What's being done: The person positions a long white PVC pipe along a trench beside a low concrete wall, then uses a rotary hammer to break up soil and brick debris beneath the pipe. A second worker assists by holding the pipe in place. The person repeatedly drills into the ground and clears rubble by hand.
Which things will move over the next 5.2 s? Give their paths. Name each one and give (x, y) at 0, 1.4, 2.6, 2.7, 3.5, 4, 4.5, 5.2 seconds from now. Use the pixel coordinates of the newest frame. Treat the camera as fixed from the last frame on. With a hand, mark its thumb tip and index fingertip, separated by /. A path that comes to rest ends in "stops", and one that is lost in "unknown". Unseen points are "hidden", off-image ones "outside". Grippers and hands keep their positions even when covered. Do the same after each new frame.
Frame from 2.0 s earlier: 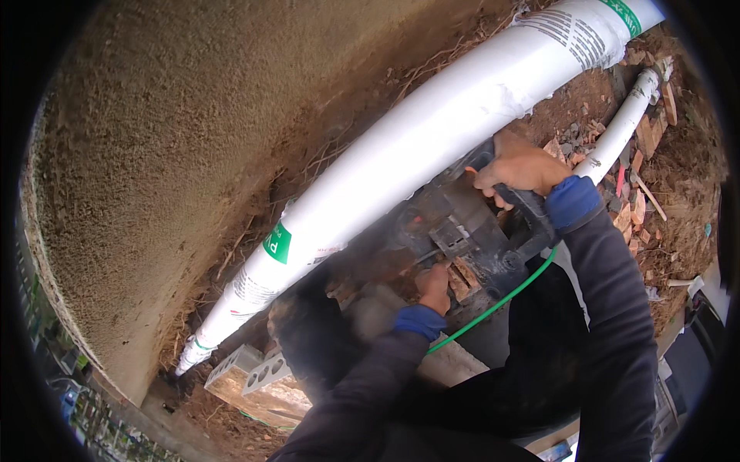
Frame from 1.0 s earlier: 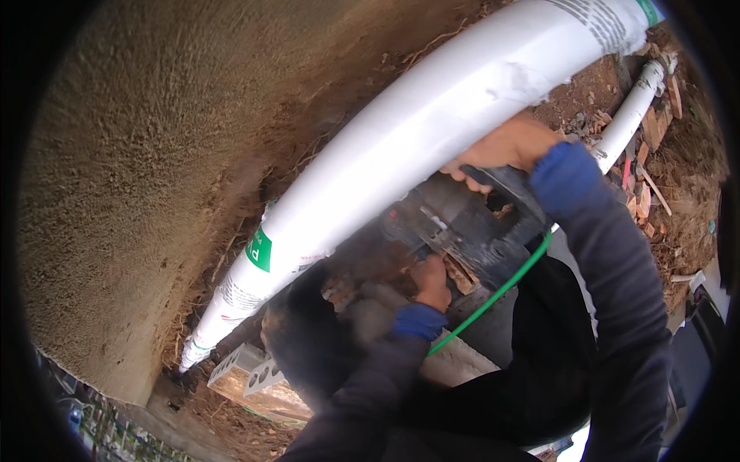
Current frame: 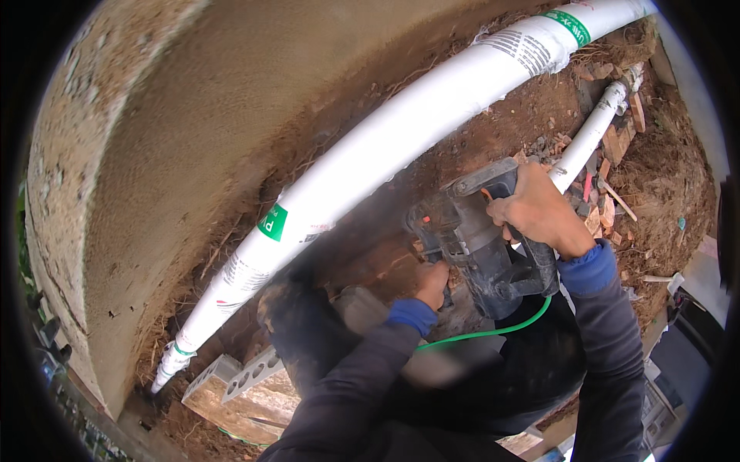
dark grey rotary hammer: (476, 237) (462, 231) (480, 221) (488, 228) (486, 201) (477, 205) (475, 232) (466, 274)
left hand: (444, 263)/(449, 271) (450, 250)/(454, 260) (436, 249)/(417, 244) (452, 262)/(435, 260) (465, 243)/(460, 251) (453, 244)/(450, 248) (456, 253)/(453, 251) (457, 262)/(453, 259)
right hand: (494, 210)/(505, 218) (469, 202)/(473, 207) (510, 185)/(509, 183) (525, 198)/(524, 194) (516, 159)/(513, 156) (493, 167)/(490, 159) (483, 201)/(479, 195) (473, 326)/(491, 303)

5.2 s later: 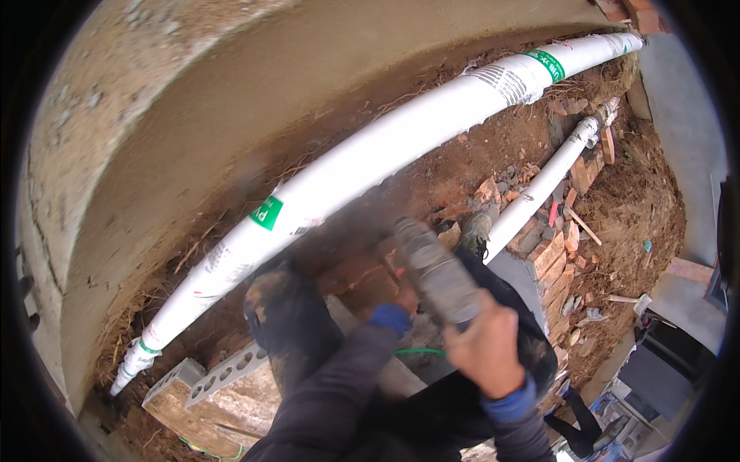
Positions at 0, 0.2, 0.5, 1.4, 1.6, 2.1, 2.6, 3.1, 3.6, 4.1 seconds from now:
dark grey rotary hammer: (439, 280) (503, 301) (536, 373) outside outside (330, 447) (335, 459) outside stops
green power cord: (419, 352) (419, 352) (419, 352) (419, 352) (419, 352) (302, 448) (299, 396) (253, 447) outside outside
left hand: (426, 276)/(422, 273) (462, 286)/(458, 280) (483, 372)/(479, 363) outside outside (357, 453)/(361, 449) (378, 461)/(376, 461) (290, 449)/(284, 445) outside outside
right hand: (448, 324)/(465, 303) (543, 371)/(548, 350) (561, 433)/(575, 395) (221, 441)/(203, 423) (251, 455)/(229, 442) (296, 451)/(286, 442) (316, 384)/(296, 365) (217, 403)/(207, 385) (214, 444)/(205, 439) (192, 437)/(193, 428)

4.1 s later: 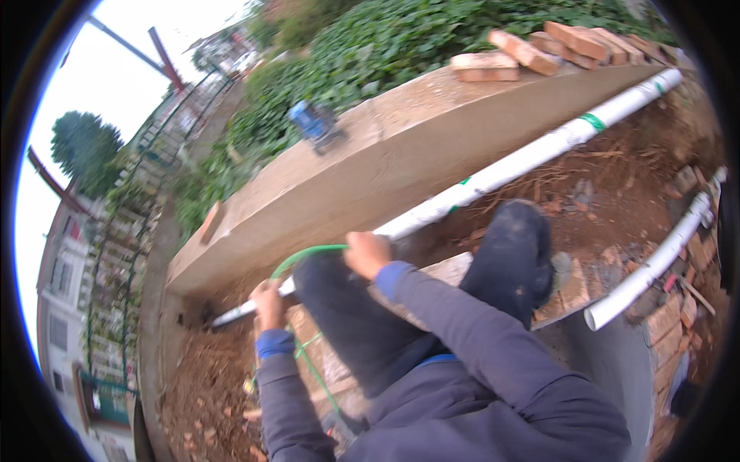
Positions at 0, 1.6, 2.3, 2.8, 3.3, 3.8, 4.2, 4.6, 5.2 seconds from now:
green power cord: (303, 252) (204, 319) (338, 388) (338, 388) (338, 388) hidden hidden hidden hidden
left hand: (281, 279)/(279, 285) (200, 359)/(200, 352) (332, 281)/(333, 277) (364, 264)/(365, 267) (430, 208)/(425, 187) (439, 216)/(427, 210) (432, 200)/(429, 214) (436, 195)/(440, 212) (443, 196)/(435, 215)
right hand: (349, 249)/(354, 249) (369, 194)/(359, 179) (522, 193)/(522, 193) (531, 198)/(530, 203) (524, 250)/(525, 255) (479, 292)/(483, 292) (484, 284)/(491, 286) (476, 280)/(487, 287) (518, 260)/(528, 271)

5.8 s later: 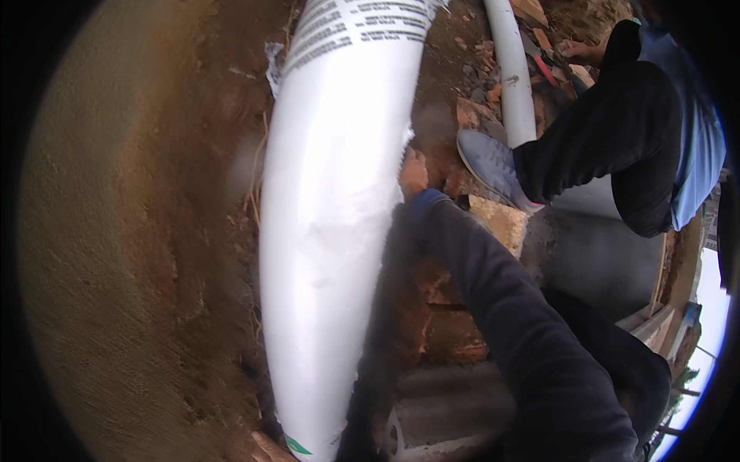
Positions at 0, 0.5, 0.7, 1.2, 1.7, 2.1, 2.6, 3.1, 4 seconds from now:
left hand: (273, 440)/(260, 422) (277, 442)/(264, 423) (278, 444)/(265, 425) (274, 441)/(263, 426) (270, 441)/(264, 435) (253, 437)/(263, 435) (251, 441)/(266, 424) (278, 450)/(279, 425) unknown
right hand: (388, 171)/(401, 150) (367, 238)/(387, 218) (373, 239)/(392, 218) (364, 276)/(371, 253) (365, 279)/(377, 261) (368, 284)/(382, 273) (375, 291)/(385, 281) (362, 358)/(368, 352) (608, 419)/(617, 383)

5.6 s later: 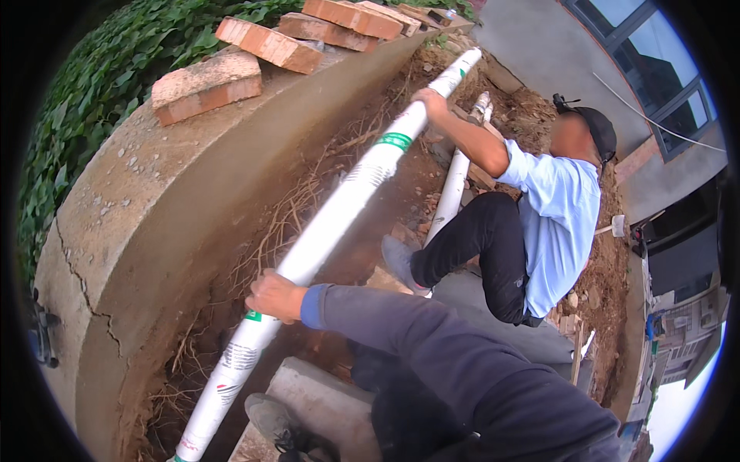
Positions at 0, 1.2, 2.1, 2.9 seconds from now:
long white PVC pipe with green labels: (289, 275) (312, 312) (298, 328) (301, 324)
right hand: (284, 311)/(263, 303) (308, 315)/(308, 307) (294, 339)/(294, 335) (301, 338)/(300, 335)

